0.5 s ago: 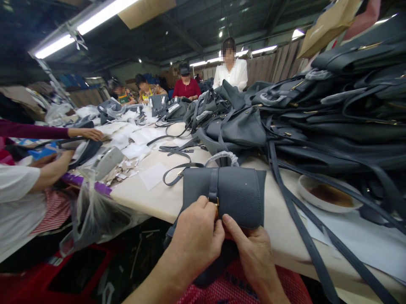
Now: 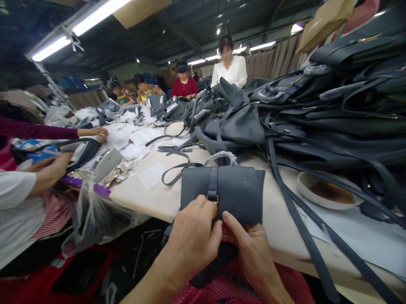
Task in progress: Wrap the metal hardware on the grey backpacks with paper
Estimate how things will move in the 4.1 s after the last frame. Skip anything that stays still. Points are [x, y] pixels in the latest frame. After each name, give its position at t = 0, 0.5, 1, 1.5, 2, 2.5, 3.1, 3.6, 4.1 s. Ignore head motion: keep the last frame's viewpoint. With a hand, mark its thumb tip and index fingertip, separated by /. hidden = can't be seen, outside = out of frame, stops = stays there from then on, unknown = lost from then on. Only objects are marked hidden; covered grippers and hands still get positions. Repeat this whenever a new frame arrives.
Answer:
left hand: [213, 220]/[214, 226] [209, 217]/[214, 220] [223, 216]/[201, 213] [214, 209]/[210, 217] [220, 222]/[204, 214] [212, 217]/[208, 215] [217, 219]/[212, 222] [208, 216]/[213, 223] [191, 204]/[198, 206]
right hand: [223, 213]/[216, 214] [218, 210]/[212, 211] [223, 214]/[219, 214] [227, 208]/[219, 202] [226, 212]/[218, 206] [224, 212]/[218, 205] [223, 213]/[218, 209] stops

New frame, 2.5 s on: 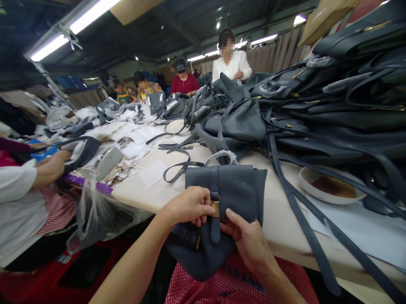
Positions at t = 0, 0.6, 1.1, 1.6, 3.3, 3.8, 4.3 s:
grey backpack with gold buckle: [216, 212] [216, 211] [216, 211] [215, 211] [217, 194] stops
left hand: [213, 212]/[209, 210] [218, 215]/[213, 217] [209, 211]/[214, 219] [192, 200]/[199, 201] unknown
right hand: [225, 208]/[220, 201] [224, 209]/[219, 204] [224, 208]/[219, 202] [222, 208]/[218, 204] [219, 165]/[223, 170] [229, 184]/[230, 178] [242, 196]/[223, 191]

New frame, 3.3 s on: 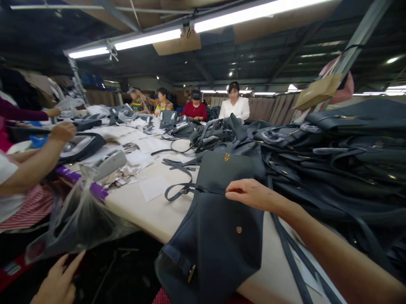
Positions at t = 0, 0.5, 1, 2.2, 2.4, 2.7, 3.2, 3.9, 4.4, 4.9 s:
grey backpack with gold buckle: [219, 224] [221, 223] [221, 223] [222, 219] [225, 217] [205, 230] [199, 237] [220, 217] [240, 217] [245, 227]
right hand: [228, 196]/[230, 201] [235, 216]/[236, 211] [247, 231]/[228, 222] [278, 195]/[270, 198] [261, 193]/[254, 186] [235, 217]/[224, 220] [251, 199]/[243, 206] [251, 215]/[249, 219] [281, 221]/[281, 221] [297, 231]/[292, 236]

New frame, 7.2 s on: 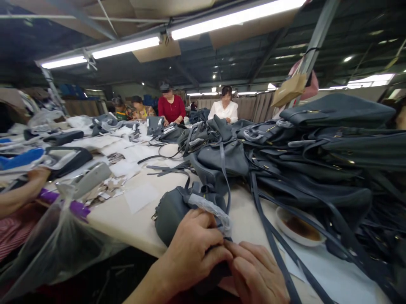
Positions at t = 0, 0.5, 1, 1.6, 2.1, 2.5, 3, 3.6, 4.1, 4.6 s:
grey backpack with gold buckle: [189, 230] [186, 235] [189, 232] [192, 231] [193, 231] [200, 231] [183, 224] [188, 210] [183, 231] [201, 230]
left hand: [230, 250]/[220, 255] [218, 253]/[214, 259] [221, 238]/[230, 242] [226, 238]/[226, 246] [218, 221]/[217, 230] [195, 259]/[189, 268] [213, 204]/[217, 189] [211, 198]/[214, 194] [216, 196]/[209, 199] [205, 166]/[199, 176]
right hand: [230, 263]/[226, 266] [219, 264]/[218, 263] [225, 248]/[234, 251] [226, 252]/[238, 252] [230, 244]/[242, 248] [243, 220]/[249, 227] [236, 245]/[230, 246] [345, 219]/[353, 218] [359, 210]/[344, 210] [335, 177]/[334, 180]

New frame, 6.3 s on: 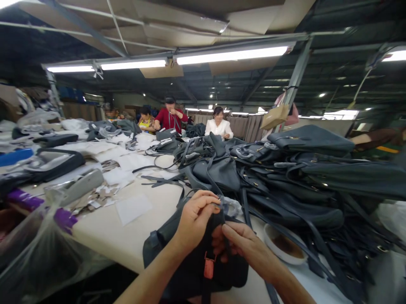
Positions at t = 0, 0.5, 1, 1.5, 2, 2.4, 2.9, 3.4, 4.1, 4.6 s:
grey backpack with gold buckle: [193, 253] [195, 256] [195, 256] [195, 256] [195, 256] [195, 256] [195, 256] [195, 256] [203, 255] [202, 256]
grey leather tag with eyelet and loop: [217, 220] [219, 212] [223, 221] [222, 218] [222, 223] [225, 224] [228, 220] [226, 218] [228, 237] [230, 239]
left hand: [212, 205]/[222, 208] [221, 217]/[218, 210] [221, 234]/[219, 235] [223, 227]/[221, 230] [225, 239]/[227, 230] [222, 237]/[215, 223] [227, 234]/[216, 225] [219, 232]/[222, 238] [230, 224]/[232, 231] [231, 226]/[230, 228]
right hand: [220, 224]/[215, 239] [224, 235]/[218, 226] [222, 229]/[225, 211] [229, 231]/[230, 211] [225, 230]/[228, 212] [226, 231]/[232, 215] [228, 229]/[236, 231] [228, 228]/[237, 232] [233, 240]/[234, 250] [239, 242]/[237, 256]

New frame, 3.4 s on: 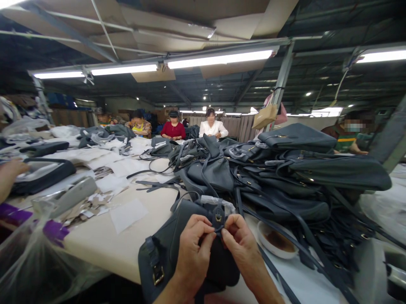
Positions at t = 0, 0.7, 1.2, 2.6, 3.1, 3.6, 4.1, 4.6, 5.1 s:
grey backpack with gold buckle: [188, 255] [196, 257] [196, 258] [199, 261] [204, 258] [197, 253] [198, 258] [202, 252] [198, 247]
grey leather tag with eyelet and loop: [218, 218] [221, 237] [223, 239] [232, 245] [235, 250] [237, 254] [217, 258] [214, 217] [210, 211]
left hand: [211, 232]/[214, 238] [222, 224]/[224, 231] [223, 226]/[223, 228] [235, 228]/[231, 228] [225, 211]/[235, 209] [208, 215]/[215, 215] [215, 221]/[215, 232] [219, 229]/[218, 228] [215, 216]/[212, 220]
right hand: [219, 228]/[229, 231] [226, 239]/[227, 249] [232, 241]/[230, 255] [237, 252]/[241, 264] unknown

